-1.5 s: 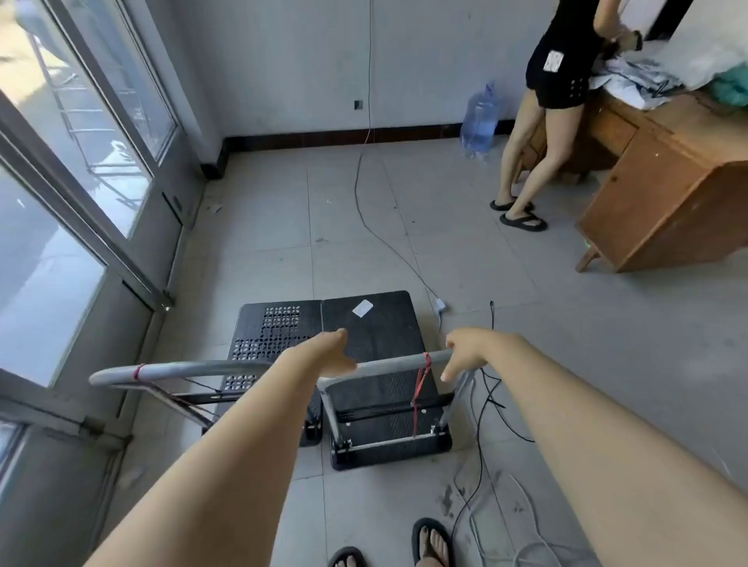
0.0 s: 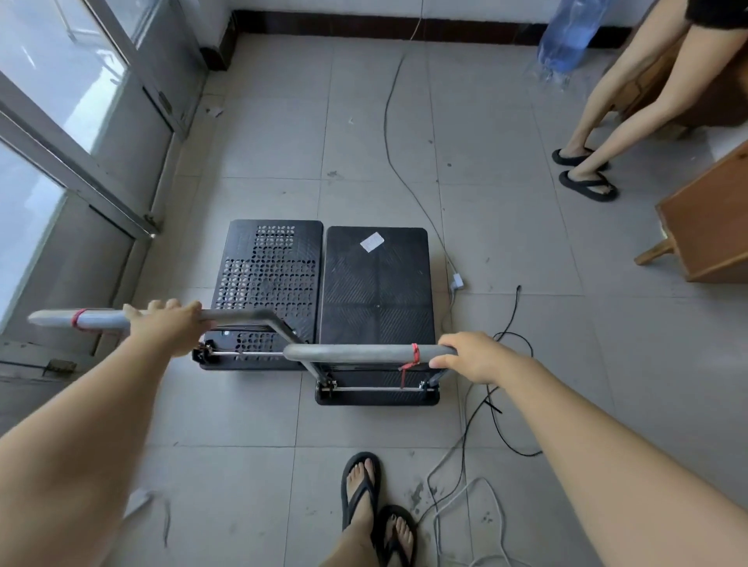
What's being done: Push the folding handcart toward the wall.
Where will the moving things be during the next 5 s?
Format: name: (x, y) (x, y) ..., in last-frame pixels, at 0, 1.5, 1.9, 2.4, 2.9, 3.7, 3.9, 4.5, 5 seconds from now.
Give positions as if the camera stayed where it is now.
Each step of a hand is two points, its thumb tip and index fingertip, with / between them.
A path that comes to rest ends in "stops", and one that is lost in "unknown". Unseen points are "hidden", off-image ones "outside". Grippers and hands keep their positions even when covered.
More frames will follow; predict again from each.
folding handcart with solid black deck: (376, 313) (394, 239) (386, 169) (377, 95) (366, 35) outside outside outside outside
folding handcart with perforated black deck: (264, 295) (250, 345) stops
left hand: (204, 330)/(192, 316) (393, 248)/(388, 257) (382, 176)/(381, 188) (374, 101)/(373, 116) (360, 35)/(360, 49) outside outside outside outside
right hand: (430, 358)/(445, 363) (433, 257)/(441, 263) (423, 185)/(430, 192) (411, 104)/(414, 113) (391, 39)/(392, 43) outside outside outside outside

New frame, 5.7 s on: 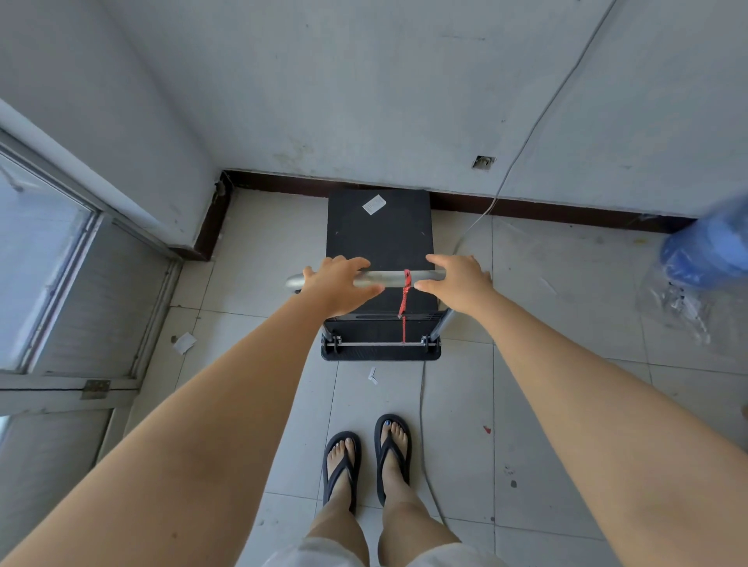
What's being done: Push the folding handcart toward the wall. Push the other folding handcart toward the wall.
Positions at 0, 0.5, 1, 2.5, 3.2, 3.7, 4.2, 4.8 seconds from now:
left hand: (379, 280)/(368, 265) (248, 338)/(234, 299) unknown
right hand: (416, 281)/(427, 255) (288, 313)/(303, 261) outside unknown

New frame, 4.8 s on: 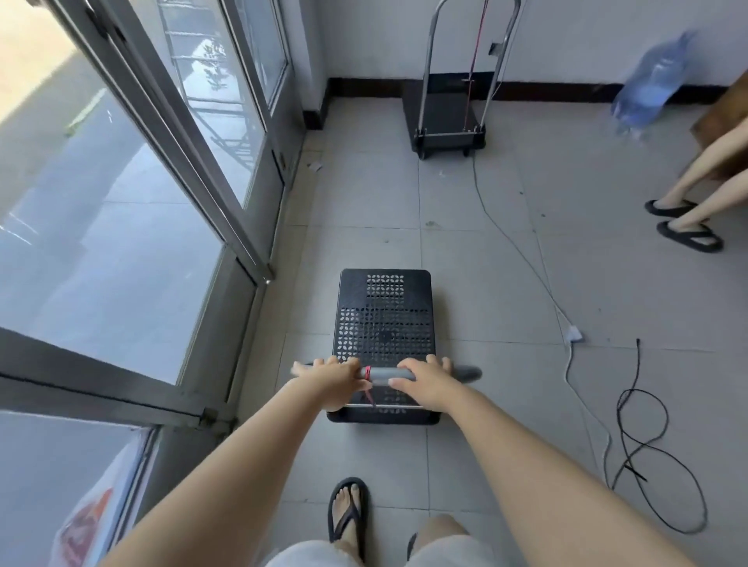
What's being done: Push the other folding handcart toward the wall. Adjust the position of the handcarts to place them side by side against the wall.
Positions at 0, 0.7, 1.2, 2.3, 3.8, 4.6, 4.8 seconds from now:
folding handcart with perforated black deck: (385, 345) (381, 268) (375, 217) (366, 146) (366, 100) stops
left hand: (359, 383)/(353, 373) (370, 221)/(355, 223) (356, 142)/(345, 146) (341, 48)/(340, 55) outside outside outside
right hand: (389, 377)/(398, 368) (385, 217)/(395, 227) (371, 136)/(383, 146) (355, 41)/(365, 43) outside outside outside

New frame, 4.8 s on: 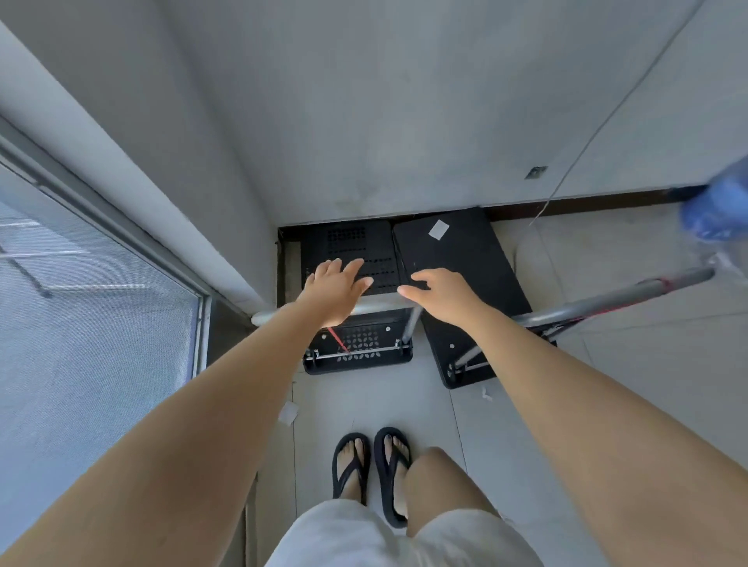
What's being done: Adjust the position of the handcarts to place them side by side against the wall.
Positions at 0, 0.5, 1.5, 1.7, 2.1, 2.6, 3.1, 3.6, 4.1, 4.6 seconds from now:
folding handcart with solid black deck: (470, 292) (470, 292) (468, 295) (469, 301) (468, 310) (466, 318) (463, 303) (459, 289) stops
left hand: (367, 277)/(357, 257) (542, 270)/(520, 248) (605, 313)/(588, 322) (608, 327)/(590, 336) (599, 348)/(583, 356) (581, 359)/(565, 364) (573, 325)/(549, 331) (554, 294)/(539, 301) (550, 282)/(533, 290) (553, 286)/(521, 268)
right hand: (399, 289)/(411, 275) (585, 270)/(579, 255) (630, 303)/(650, 306) (628, 318)/(643, 323) (620, 343)/(643, 348) (612, 352)/(626, 358) (606, 319)/(631, 324) (588, 285)/(617, 288) (580, 276)/(573, 280) (588, 285)/(579, 262)

